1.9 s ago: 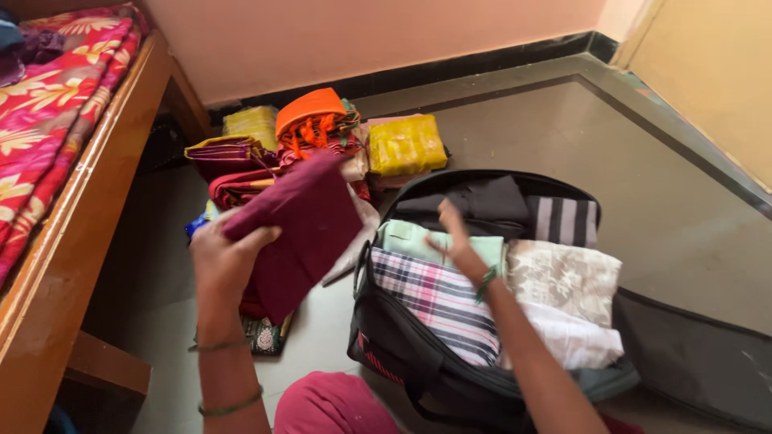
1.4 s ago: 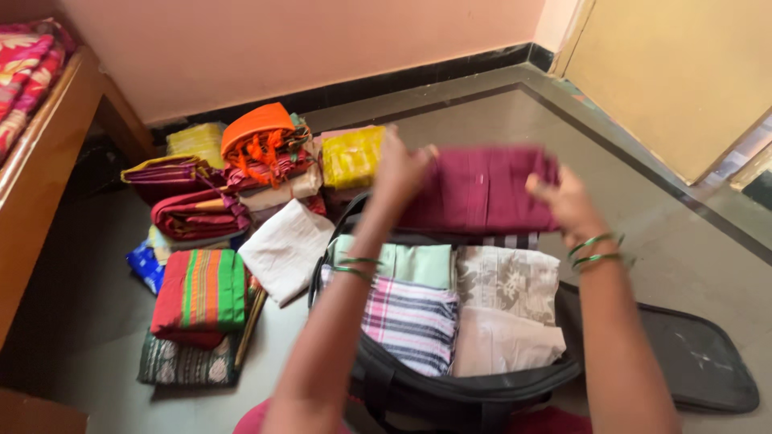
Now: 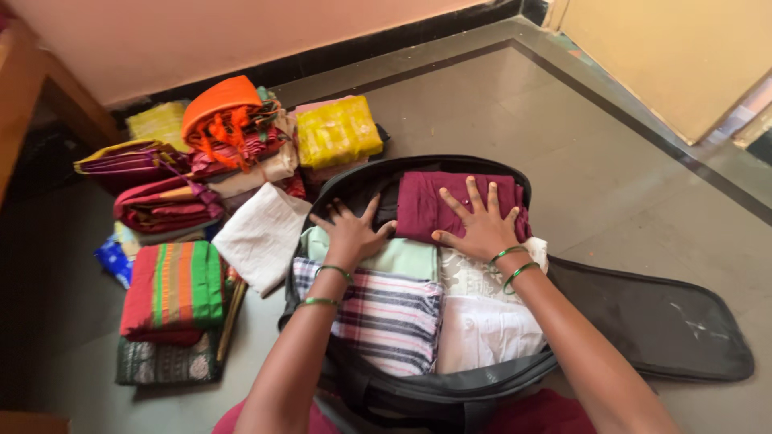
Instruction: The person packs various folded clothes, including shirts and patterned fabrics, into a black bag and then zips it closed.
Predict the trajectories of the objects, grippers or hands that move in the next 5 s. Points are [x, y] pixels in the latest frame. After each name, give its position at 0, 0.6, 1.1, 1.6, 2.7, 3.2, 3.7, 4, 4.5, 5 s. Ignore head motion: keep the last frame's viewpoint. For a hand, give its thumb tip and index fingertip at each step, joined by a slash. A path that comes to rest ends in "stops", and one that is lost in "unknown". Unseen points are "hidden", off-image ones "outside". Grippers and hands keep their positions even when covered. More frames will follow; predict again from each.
white cloth with striped border: [262, 236] [262, 236] [262, 236] [264, 239] [168, 227] [393, 268] [437, 237] [432, 260] [436, 254] [441, 237]
left hand: [397, 226]/[377, 194] [422, 223]/[409, 191] [370, 218]/[374, 212] [267, 281]/[264, 295] [219, 181]/[241, 173] [349, 317]/[342, 231] [393, 244]/[402, 244] [406, 249]/[407, 238] [426, 260]/[382, 223] [430, 158]/[439, 156]
right hand: [433, 241]/[443, 193] [432, 246]/[425, 197] [407, 240]/[404, 197] [323, 285]/[322, 241] [280, 251]/[298, 182] [492, 107]/[469, 78] [461, 155]/[458, 141] [468, 303]/[457, 269] [484, 233]/[483, 237] [485, 278]/[499, 261]

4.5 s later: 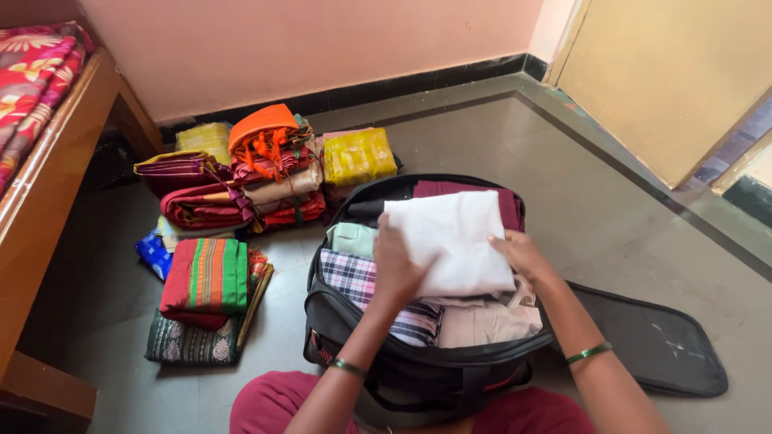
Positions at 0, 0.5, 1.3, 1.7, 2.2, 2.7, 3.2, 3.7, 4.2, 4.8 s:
white cloth with striped border: [449, 244] [455, 223] [449, 244] [451, 251] [511, 212] [479, 280] [404, 256] [480, 278] stops
left hand: [438, 253]/[402, 220] [447, 167]/[454, 166] [470, 272]/[472, 267] [417, 238]/[398, 234] [477, 195]/[467, 170] [457, 270]/[426, 242] [376, 251]/[360, 258] [438, 271]/[410, 243] [472, 284]/[458, 249] [472, 302]/[456, 260]
right hand: [488, 239]/[487, 244] [488, 274]/[501, 260] [416, 332]/[421, 293] [496, 246]/[505, 241] [548, 199]/[552, 187] [503, 265]/[534, 251] [431, 248]/[459, 240] [508, 274]/[545, 246] [466, 316]/[470, 258] [463, 320]/[469, 259]

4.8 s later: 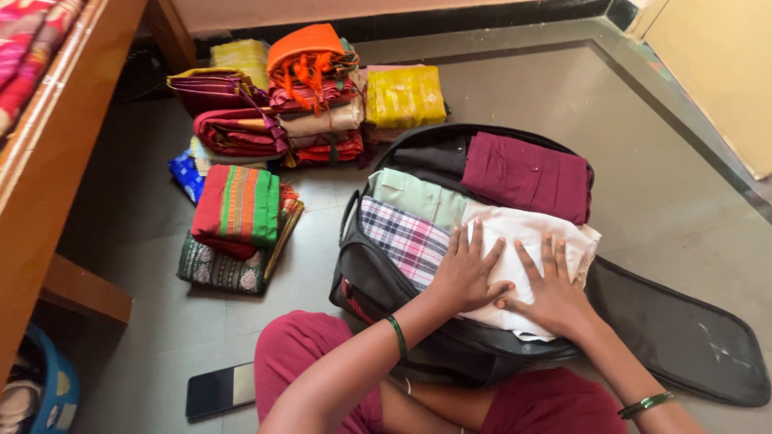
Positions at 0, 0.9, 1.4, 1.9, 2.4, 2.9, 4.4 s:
red and green striped saree: [236, 207] [233, 212] [245, 196] [489, 204] [459, 243] [450, 246] [426, 246]
left hand: [512, 285]/[500, 237] [217, 225]/[195, 264] [239, 199]/[223, 205] [412, 185]/[424, 186] [414, 199]/[401, 203] [367, 260]/[371, 245] [367, 262]/[369, 267]
right hand: [498, 302]/[516, 238] [463, 270]/[478, 224] [462, 275]/[480, 230] [632, 232]/[561, 208] [503, 258]/[523, 227] [440, 296]/[421, 229] [377, 280]/[357, 263]

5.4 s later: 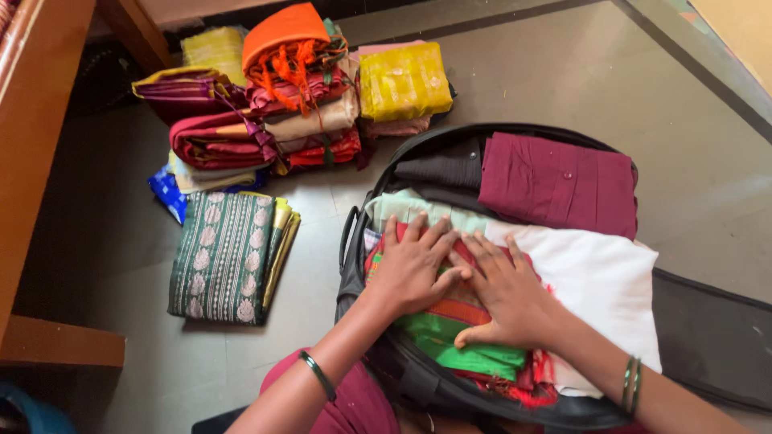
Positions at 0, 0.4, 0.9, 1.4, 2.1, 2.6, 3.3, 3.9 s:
red and green striped saree: [452, 301] [453, 303] [468, 305] [449, 298] [452, 287] [463, 295] [472, 301] [456, 290]
left hand: [461, 268]/[454, 228] [456, 255]/[444, 226] [460, 264]/[427, 227] [479, 352]/[452, 251] [426, 263]/[386, 228] [464, 290]/[444, 243] [433, 286]/[422, 242] [397, 274]/[392, 252]
right hand: [456, 341]/[455, 249] [452, 341]/[458, 253] [531, 384]/[540, 286] [551, 345]/[558, 266] [536, 292]/[546, 252] [472, 318]/[480, 267] [419, 279]/[413, 245] [392, 280]/[400, 239]

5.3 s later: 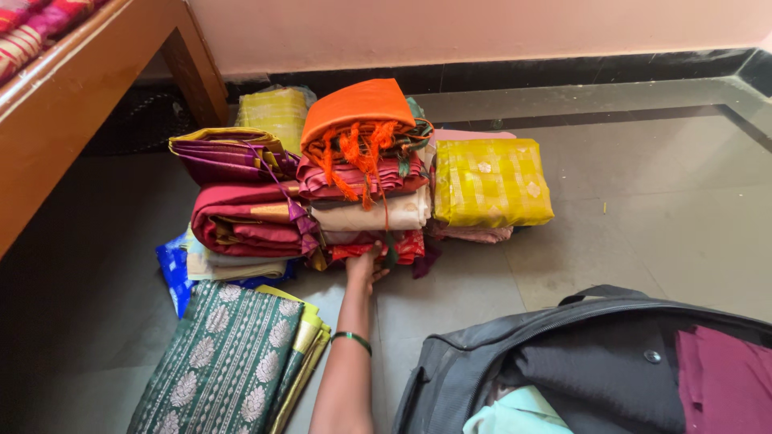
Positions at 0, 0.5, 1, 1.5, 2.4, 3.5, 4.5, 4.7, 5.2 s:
orange tasselled saree: [359, 119] [349, 147] [359, 232] [358, 242] [393, 249] outside [654, 429] [637, 415] [630, 418]
stack of pink, beige and red sarees: [368, 210] [362, 244] [359, 360] outside stops
left hand: [380, 242]/[382, 253] [360, 279]/[369, 285] [343, 373]/[351, 375] [282, 218]/[263, 236] [374, 271]/[341, 250] outside [662, 425]/[642, 369] [658, 410]/[637, 348] [644, 421]/[628, 357]

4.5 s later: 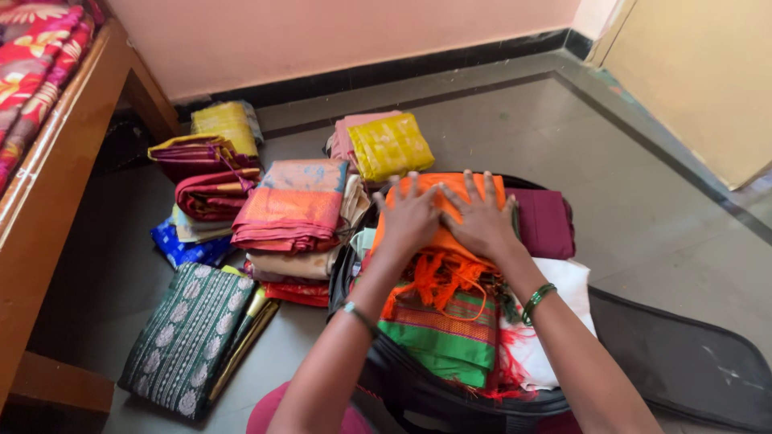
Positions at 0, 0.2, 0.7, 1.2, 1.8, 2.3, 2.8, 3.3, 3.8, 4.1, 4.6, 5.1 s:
left hand: [436, 211]/[432, 192] [440, 209]/[435, 186] [442, 222]/[436, 195] [423, 248]/[457, 230] [397, 264]/[436, 214] [384, 241]/[429, 208] [369, 239]/[406, 216] [450, 208]/[444, 182] [455, 211]/[450, 185] [452, 214]/[445, 187] [453, 211]/[445, 184] [452, 225]/[448, 197]
right hand: [439, 215]/[445, 183] [445, 212]/[443, 185] [446, 220]/[445, 192] [443, 221]/[446, 189] [461, 284]/[438, 210] [463, 279]/[441, 207] [464, 274]/[449, 218] [455, 206]/[461, 180] [458, 207]/[461, 183] [457, 212]/[458, 187] [455, 209]/[457, 183] [454, 209]/[461, 178]

